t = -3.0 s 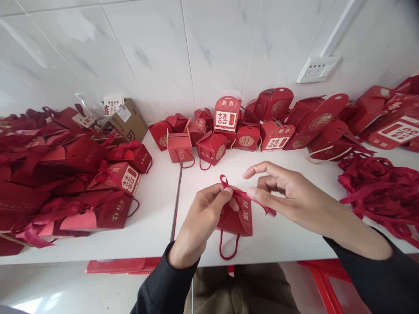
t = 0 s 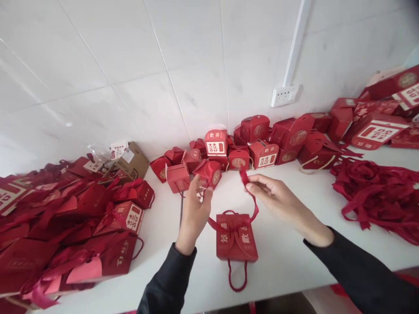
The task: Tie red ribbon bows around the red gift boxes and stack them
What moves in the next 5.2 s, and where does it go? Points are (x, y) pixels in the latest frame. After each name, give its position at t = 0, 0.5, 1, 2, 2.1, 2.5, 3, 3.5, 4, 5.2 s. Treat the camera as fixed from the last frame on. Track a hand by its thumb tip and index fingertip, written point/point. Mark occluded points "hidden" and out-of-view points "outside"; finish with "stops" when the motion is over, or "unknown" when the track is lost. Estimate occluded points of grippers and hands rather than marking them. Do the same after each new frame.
red gift box with cord handles: (236, 237) (238, 236) (244, 246) (245, 246) (244, 246) (245, 245) (246, 246) (245, 243) (239, 244) (241, 243)
red satin ribbon: (234, 223) (237, 228) (237, 228) (243, 240) (242, 240) (243, 240) (243, 241) (237, 237) (230, 210) (237, 222)
left hand: (209, 186)/(202, 176) (237, 266)/(229, 209) (248, 269)/(233, 216) (254, 272)/(233, 222) (254, 272)/(233, 222) (252, 270)/(231, 221) (221, 249)/(225, 250) (207, 242)/(222, 253) (215, 179)/(225, 186) (225, 219)/(229, 219)

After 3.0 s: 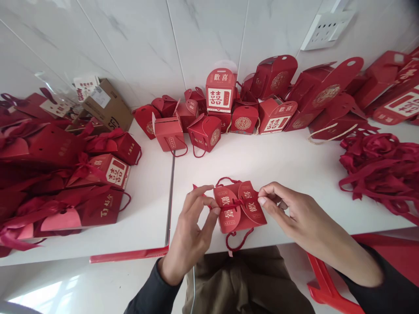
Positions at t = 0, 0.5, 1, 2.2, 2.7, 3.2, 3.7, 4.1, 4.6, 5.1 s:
red satin ribbon: (238, 202) (230, 199) (232, 170) (236, 185) (239, 187) (241, 184) (238, 183) (240, 188) (236, 187) (233, 187)
left hand: (213, 208)/(217, 210) (198, 201)/(211, 211) (218, 127)/(231, 141) (224, 180)/(226, 181) (235, 187)/(242, 193) (247, 187)/(247, 197) (226, 186)/(232, 179) (214, 181)/(213, 180) (219, 188)/(225, 181) (222, 185)/(224, 183)
right hand: (260, 195)/(264, 205) (263, 183)/(245, 184) (247, 166)/(245, 123) (258, 188)/(252, 189) (255, 189)/(253, 195) (248, 175)/(239, 174) (248, 176)/(240, 177) (248, 192)/(245, 181) (255, 181)/(247, 178) (245, 186)/(236, 182)

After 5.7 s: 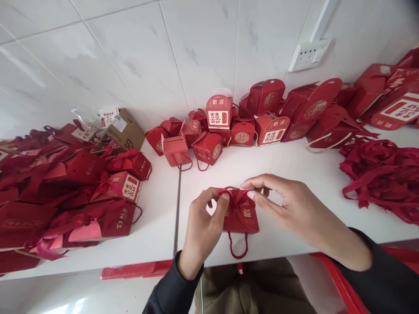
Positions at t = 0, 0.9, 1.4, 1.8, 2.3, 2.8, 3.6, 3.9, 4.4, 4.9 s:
red satin ribbon: (236, 197) (237, 196) (238, 198) (239, 194) (238, 194) (238, 202) (236, 205) (238, 206) stops
left hand: (226, 193)/(231, 202) (236, 191)/(240, 202) (248, 205)/(249, 215) (243, 195)/(244, 218) (243, 194)/(245, 215) (243, 199)/(239, 201) (239, 209)/(239, 195) (233, 207)/(243, 201) (231, 210)/(238, 204) (226, 223)/(235, 220)
right hand: (250, 190)/(242, 190) (249, 199)/(241, 203) (245, 197)/(235, 202) (246, 192)/(237, 187) (245, 193)/(243, 195) (247, 208)/(241, 204) (242, 203)/(238, 197) (240, 201)/(241, 201) (242, 198)/(244, 210) (251, 192)/(251, 201)

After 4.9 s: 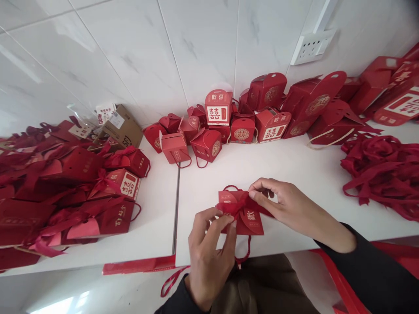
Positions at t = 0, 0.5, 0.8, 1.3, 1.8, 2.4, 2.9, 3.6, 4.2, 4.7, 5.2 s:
red satin ribbon: (238, 205) (239, 210) (240, 212) (238, 213) (239, 208) (239, 210) (240, 212) (238, 215) (238, 211) (239, 211) (240, 215)
left hand: (225, 221)/(233, 218) (226, 235)/(235, 236) (229, 241)/(235, 236) (221, 219)/(225, 221) (209, 215)/(212, 217) (229, 223)/(235, 226) (221, 233)/(228, 237) (218, 227)/(224, 226) (215, 226)/(218, 227) (229, 235)/(230, 230) (228, 237)/(236, 241)
right hand: (250, 190)/(250, 198) (251, 184)/(250, 192) (249, 183)/(246, 190) (247, 184)/(245, 192) (253, 171)/(249, 167) (250, 199)/(250, 205) (252, 197)/(255, 206) (244, 190)/(243, 194) (249, 182)/(252, 191) (250, 202)/(249, 202) (252, 197)/(254, 204)

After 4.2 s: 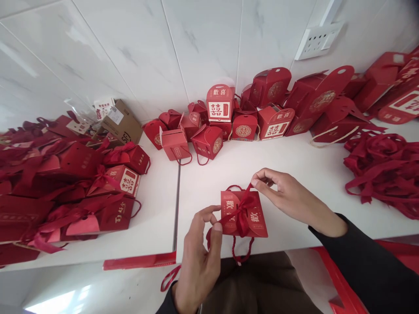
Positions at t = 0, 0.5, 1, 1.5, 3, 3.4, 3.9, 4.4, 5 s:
left hand: (216, 224)/(220, 225) (231, 233)/(232, 228) (229, 234)/(238, 239) (224, 238)/(233, 242) (206, 222)/(214, 218) (232, 232)/(231, 228) (228, 238)/(237, 243) (218, 235)/(222, 224) (198, 222)/(203, 226)
right hand: (252, 179)/(254, 188) (252, 200)/(251, 200) (254, 195)/(256, 202) (255, 194)/(258, 203) (255, 173)/(256, 181) (250, 197)/(252, 201) (253, 194)/(254, 202) (257, 189)/(248, 188) (262, 179)/(261, 186)

